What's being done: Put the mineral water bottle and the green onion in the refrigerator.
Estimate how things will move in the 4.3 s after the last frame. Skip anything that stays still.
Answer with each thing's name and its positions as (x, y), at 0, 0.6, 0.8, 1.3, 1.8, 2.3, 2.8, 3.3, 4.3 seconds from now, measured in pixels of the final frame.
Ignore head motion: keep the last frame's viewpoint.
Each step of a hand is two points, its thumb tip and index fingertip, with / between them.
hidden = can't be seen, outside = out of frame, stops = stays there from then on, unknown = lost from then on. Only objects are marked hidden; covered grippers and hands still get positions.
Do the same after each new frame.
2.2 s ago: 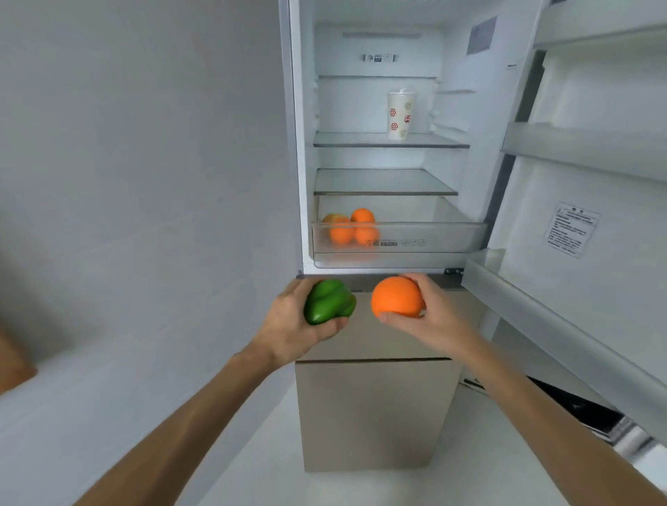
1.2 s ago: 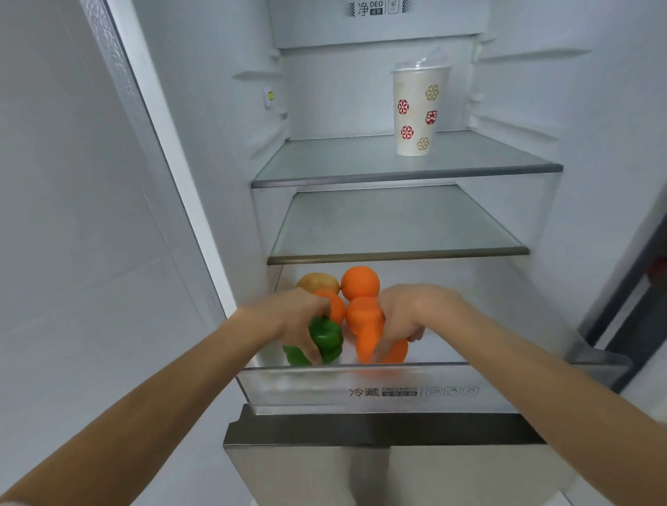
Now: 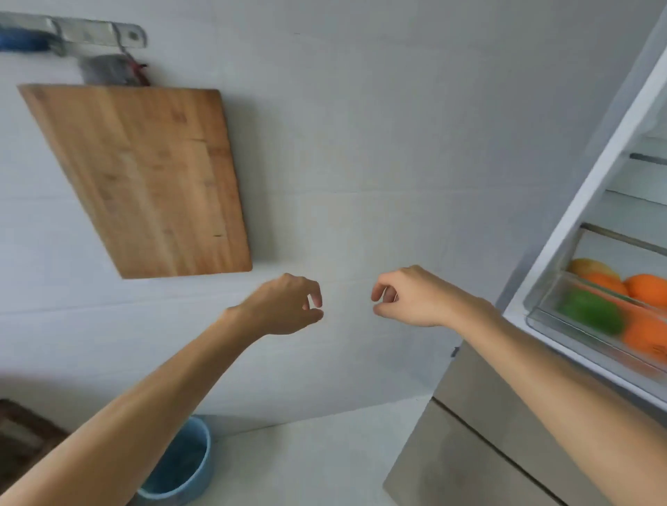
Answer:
left hand: (323, 309)/(321, 306) outside outside unknown
right hand: (376, 305)/(374, 301) outside outside unknown

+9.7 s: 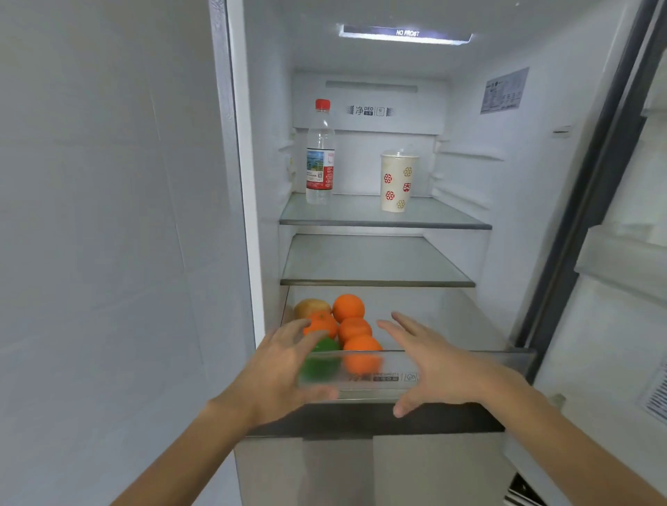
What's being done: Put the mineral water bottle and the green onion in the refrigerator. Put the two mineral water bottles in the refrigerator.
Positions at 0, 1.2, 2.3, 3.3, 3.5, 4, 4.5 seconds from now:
clear plastic fridge drawer: (396, 375) (370, 318) hidden hidden hidden hidden hidden
left hand: (341, 387)/(334, 332) (308, 305)/(311, 285) unknown
right hand: (392, 412)/(377, 317) (399, 298)/(387, 256) unknown

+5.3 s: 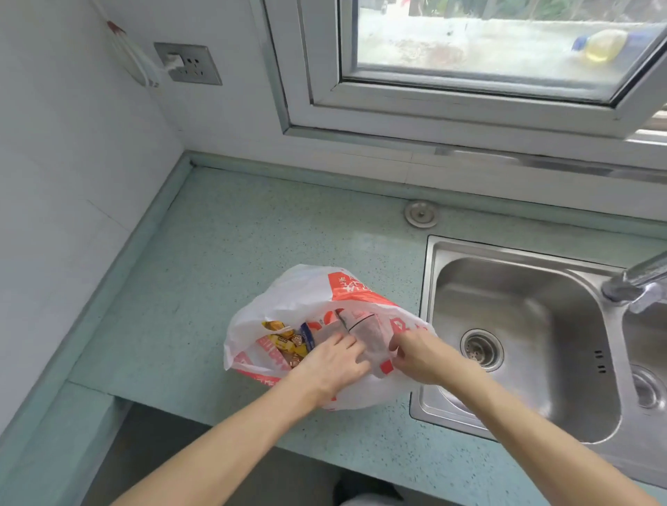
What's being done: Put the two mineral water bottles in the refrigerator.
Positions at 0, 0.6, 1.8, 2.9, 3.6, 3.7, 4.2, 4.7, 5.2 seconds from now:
red-capped water bottle: (364, 329) (365, 338) (369, 345) outside hidden hidden hidden hidden hidden
white-capped water bottle: (338, 347) (346, 353) (326, 380) (378, 456) hidden hidden hidden hidden hidden
white and red plastic bag: (325, 334) (326, 336) (324, 348) stops
left hand: (313, 393)/(340, 377) (327, 366)/(354, 335) (348, 364)/(334, 352) (399, 457)/(410, 415) unknown
right hand: (398, 357)/(392, 351) (369, 358)/(385, 334) (365, 333)/(367, 303) outside/(581, 449) unknown

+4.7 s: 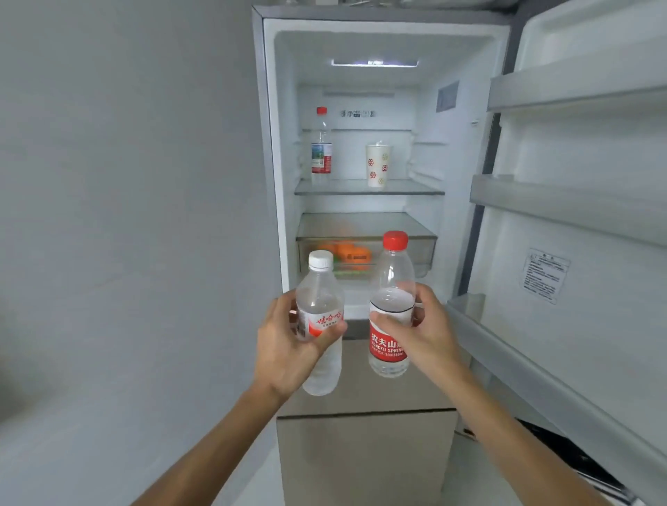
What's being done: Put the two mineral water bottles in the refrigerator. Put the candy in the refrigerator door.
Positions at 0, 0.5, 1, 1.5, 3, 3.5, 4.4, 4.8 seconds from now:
red-capped water bottle: (392, 306) (389, 179) (356, 128) (349, 144) (340, 143) hidden hidden hidden
white-capped water bottle: (320, 323) (334, 183) (335, 134) (331, 141) (316, 143) hidden hidden hidden
left hand: (344, 325)/(313, 293) (351, 193)/(334, 182) (340, 135)/(327, 129) (330, 140)/(320, 134) (277, 268)/(273, 268) (52, 505)/(43, 504) unknown
right hand: (373, 319)/(394, 290) (383, 188)/(400, 173) (347, 129)/(362, 118) (340, 146)/(348, 146) (301, 262)/(296, 249) (145, 428)/(121, 414) unknown

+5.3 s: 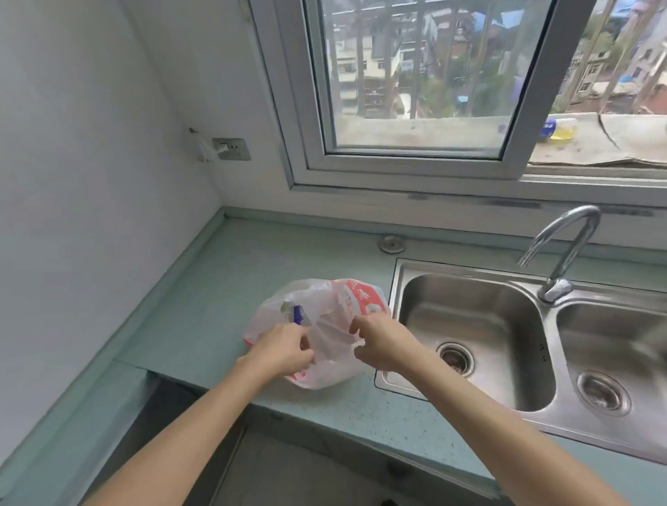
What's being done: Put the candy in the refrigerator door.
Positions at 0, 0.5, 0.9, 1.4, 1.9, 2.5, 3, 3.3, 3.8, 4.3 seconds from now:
white and red plastic bag: (318, 332) (315, 329) (307, 312) (307, 314) (299, 316) stops
handful of yellow-wrapped candies: (282, 331) (282, 331) (282, 331) (282, 331) (282, 340) (288, 346) (291, 336) (287, 300) (318, 285) (434, 461)
yellow-wrapped candy: hidden hidden hidden hidden (276, 344) (286, 355) (293, 342) (302, 335) (328, 309) outside
left hand: (309, 352)/(310, 354) (271, 310)/(276, 306) (252, 301)/(260, 294) (268, 319)/(274, 322) (267, 334)/(281, 323) (269, 346)/(282, 323) (283, 341)/(284, 320) (285, 306)/(286, 298) (322, 276)/(322, 288) (481, 471)/(466, 474)
right hand: (363, 346)/(351, 327) (322, 302)/(317, 287) (332, 279)/(330, 271) (279, 339)/(282, 347) (284, 337)/(284, 337) (292, 354)/(298, 347) (281, 335)/(301, 342) (299, 339)/(309, 341) (329, 308)/(331, 301) outside

